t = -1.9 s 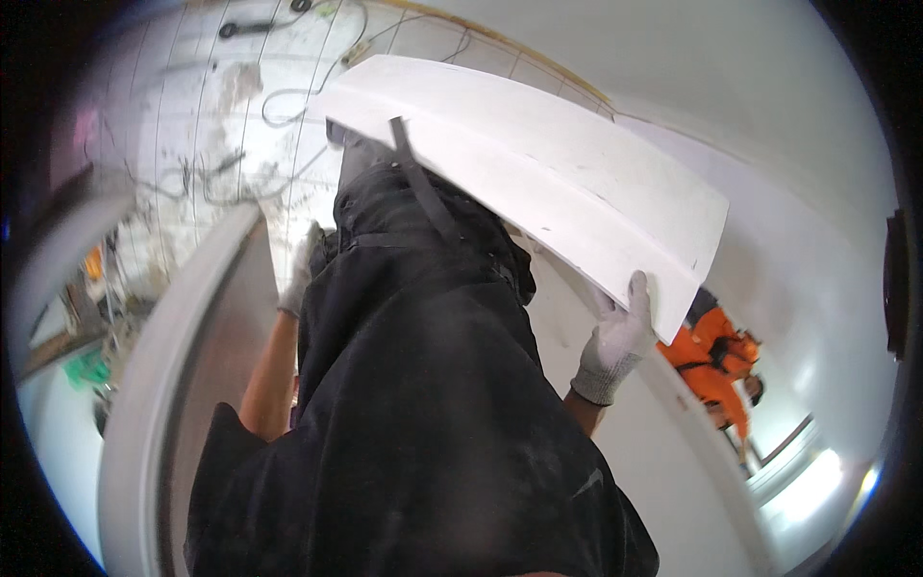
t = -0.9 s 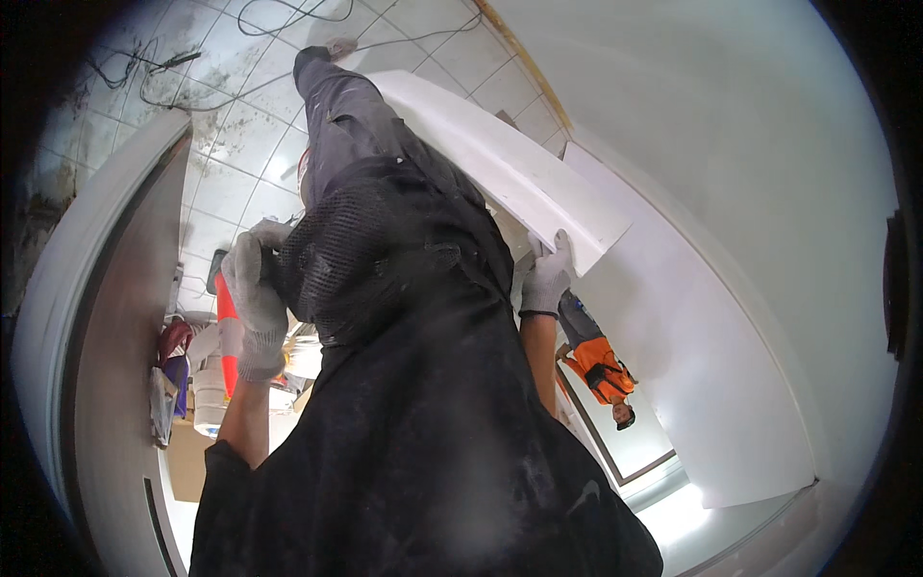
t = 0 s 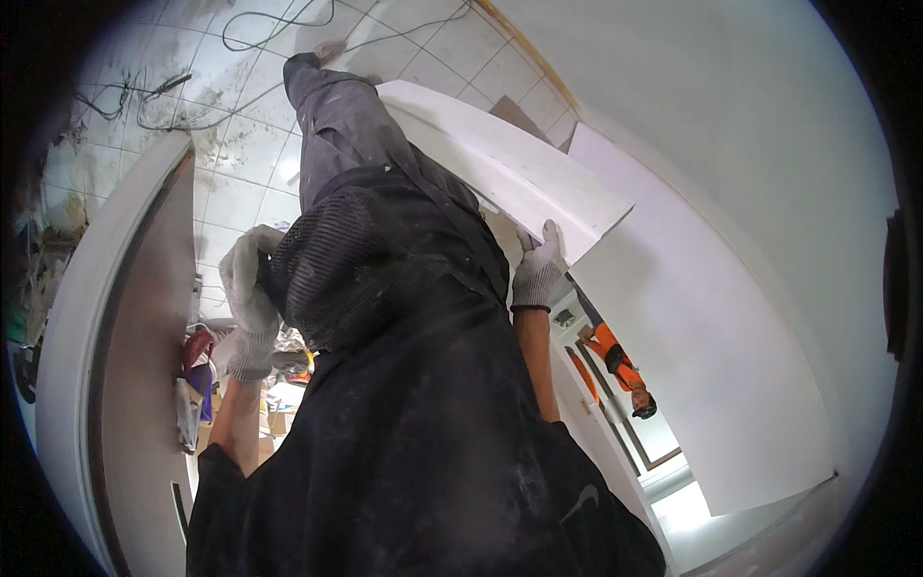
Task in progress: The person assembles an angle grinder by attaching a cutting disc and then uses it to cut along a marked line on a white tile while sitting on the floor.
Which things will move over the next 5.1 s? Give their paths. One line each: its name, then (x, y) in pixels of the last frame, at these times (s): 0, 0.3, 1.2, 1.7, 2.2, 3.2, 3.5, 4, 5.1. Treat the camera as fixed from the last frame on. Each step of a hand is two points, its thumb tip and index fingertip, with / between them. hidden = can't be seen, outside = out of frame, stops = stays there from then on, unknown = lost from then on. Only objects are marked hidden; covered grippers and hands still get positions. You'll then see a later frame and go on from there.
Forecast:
white tile panel: (512, 166) (512, 166) (538, 177) (566, 202) (604, 262) (571, 295) (574, 305) (587, 323) (546, 341)
white and tan door: (707, 346) (707, 346) (707, 346) (707, 346) (707, 346) (677, 368) (672, 355) (671, 365) (675, 307)
left hand: (243, 237)/(280, 249) (273, 188)/(295, 206) (439, 54)/(421, 50) (601, 202)/(629, 183) (630, 282)/(623, 272) (648, 317)/(649, 318) (642, 308)/(642, 309) (630, 317)/(629, 319) (608, 284)/(613, 277)
right hand: (553, 226)/(544, 219) (534, 224)/(530, 217) (502, 207)/(495, 206) (545, 209)/(538, 201) (583, 255)/(578, 255) (576, 287)/(563, 287) (581, 296)/(571, 292) (587, 319)/(578, 315) (548, 345)/(537, 340)

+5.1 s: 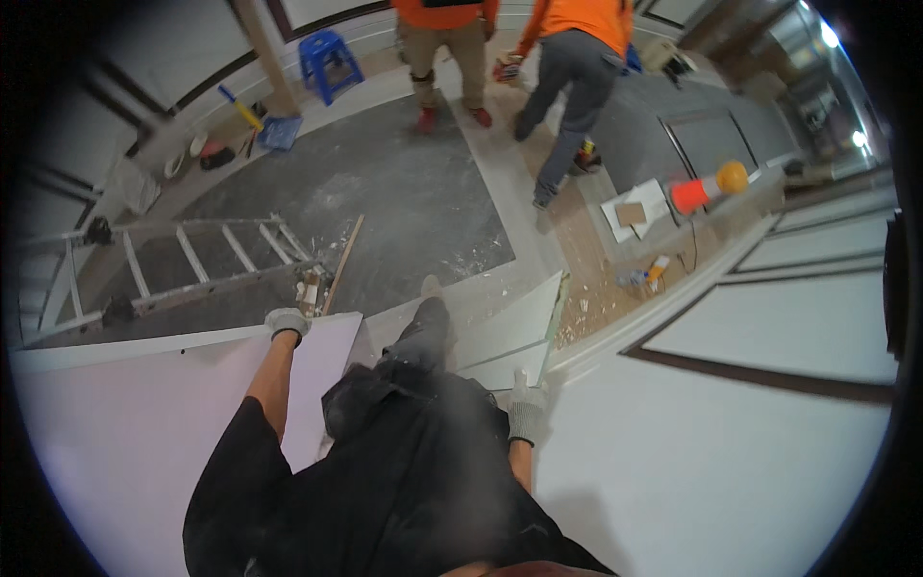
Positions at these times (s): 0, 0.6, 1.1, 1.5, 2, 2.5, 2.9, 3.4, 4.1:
white tile panel: (512, 335) (497, 203) (451, 167) (435, 171) (424, 189) (403, 222) (389, 247) (376, 270) (340, 294)
white and tan door: (159, 418) (214, 502) (287, 534) (329, 543) (389, 561) (431, 575) (456, 573) (464, 576) (472, 567)
left hand: (306, 320)/(292, 320) (318, 333)/(309, 337) (359, 363)/(355, 368) (396, 379)/(377, 399) (435, 422)/(420, 443) (466, 453)/(453, 471) (482, 463)/(466, 480) (478, 472)/(476, 486) (446, 463)/(458, 477)
right hand: (519, 367)/(529, 377) (523, 247)/(530, 248) (493, 163)/(493, 161) (459, 153)/(462, 150) (451, 168)/(457, 165) (433, 193)/(438, 190) (410, 218)/(413, 211) (390, 241)/(394, 227) (352, 258)/(358, 247)

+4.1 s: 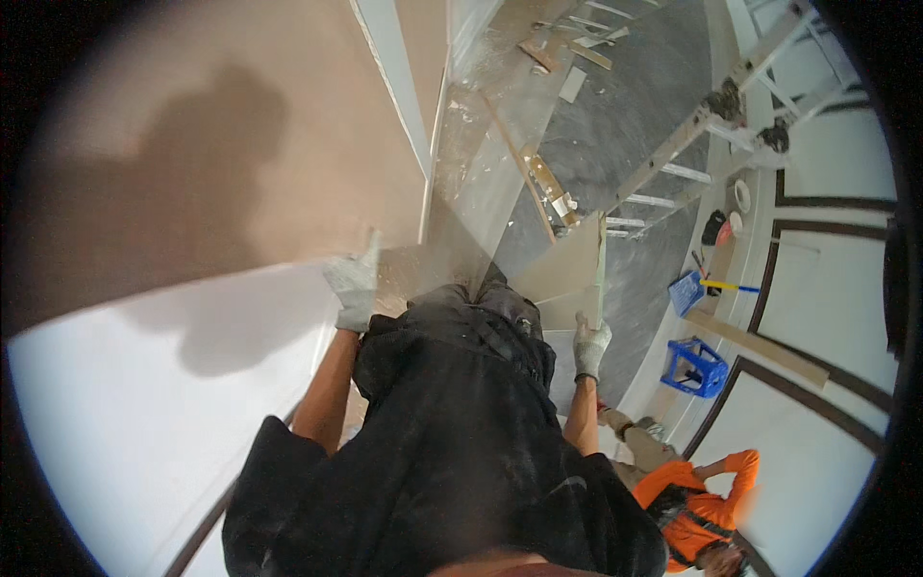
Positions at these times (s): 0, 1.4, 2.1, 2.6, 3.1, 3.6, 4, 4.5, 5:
white tile panel: (565, 274) (593, 261) (597, 285) (598, 285) (588, 303) (592, 285) (593, 297) (579, 312) (563, 345)
white and tan door: (252, 159) (528, 67) (576, 90) (567, 91) (535, 162) stops
left hand: (375, 241)/(352, 237) (582, 215)/(532, 169) (653, 191)/(610, 138) (646, 219)/(601, 170) (605, 286)/(582, 245) (559, 312)/(563, 296) (445, 361)/(444, 373) (402, 416)/(410, 409) (374, 374)/(374, 369)
right hand: (582, 311)/(582, 318) (602, 292)/(609, 296) (609, 311)/(609, 318) (603, 320)/(603, 322) (584, 336)/(591, 333) (584, 323)/(584, 328) (585, 335)/(584, 340) (568, 356)/(569, 357) (559, 374)/(565, 378)

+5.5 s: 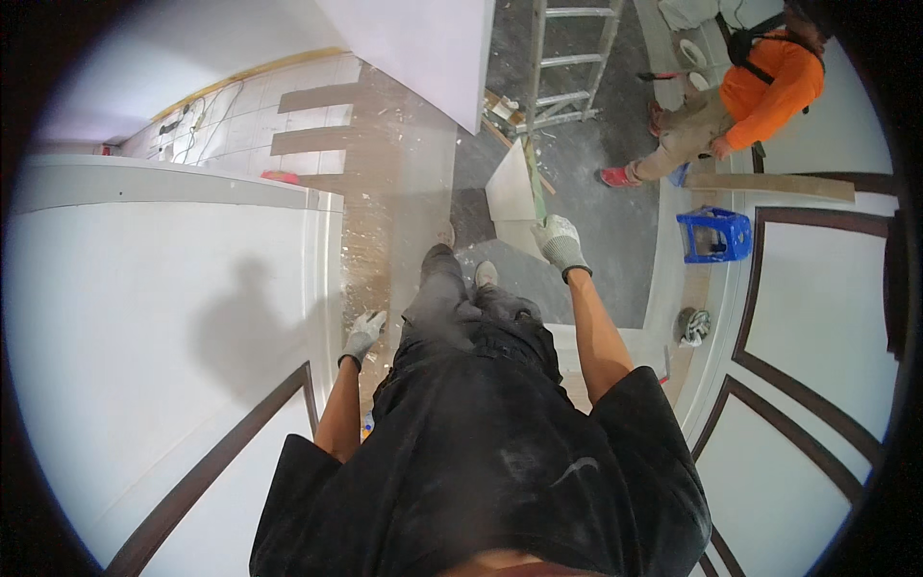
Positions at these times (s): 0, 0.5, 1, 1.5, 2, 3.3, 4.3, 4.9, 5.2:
white tile panel: (518, 199) (492, 224) (426, 322) (396, 358) (394, 356) (399, 358) stops
left hand: (383, 315)/(380, 312) (454, 277)/(428, 246) (419, 335)/(401, 314) (401, 379)/(384, 369) stops
right hand: (533, 225)/(545, 230) (515, 241)/(523, 241) (454, 325)/(456, 316) (417, 362)/(416, 356) (413, 355)/(408, 347) (422, 350)/(418, 341) (419, 359)/(408, 350) (417, 359)/(413, 350) (423, 355)/(415, 345)

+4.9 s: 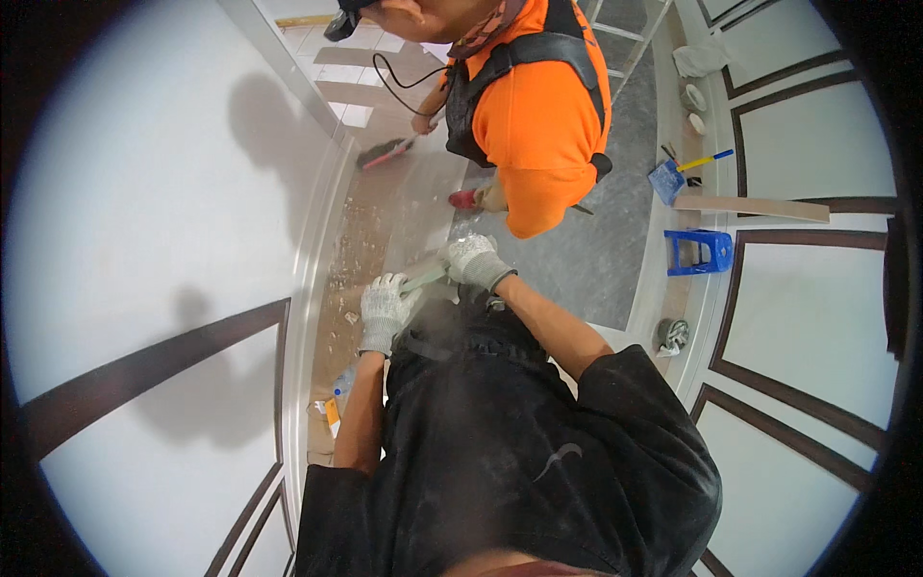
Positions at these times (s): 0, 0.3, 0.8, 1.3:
right hand: (451, 270)/(446, 263) (455, 270)/(446, 262) (456, 270)/(447, 260) (440, 297)/(434, 274)

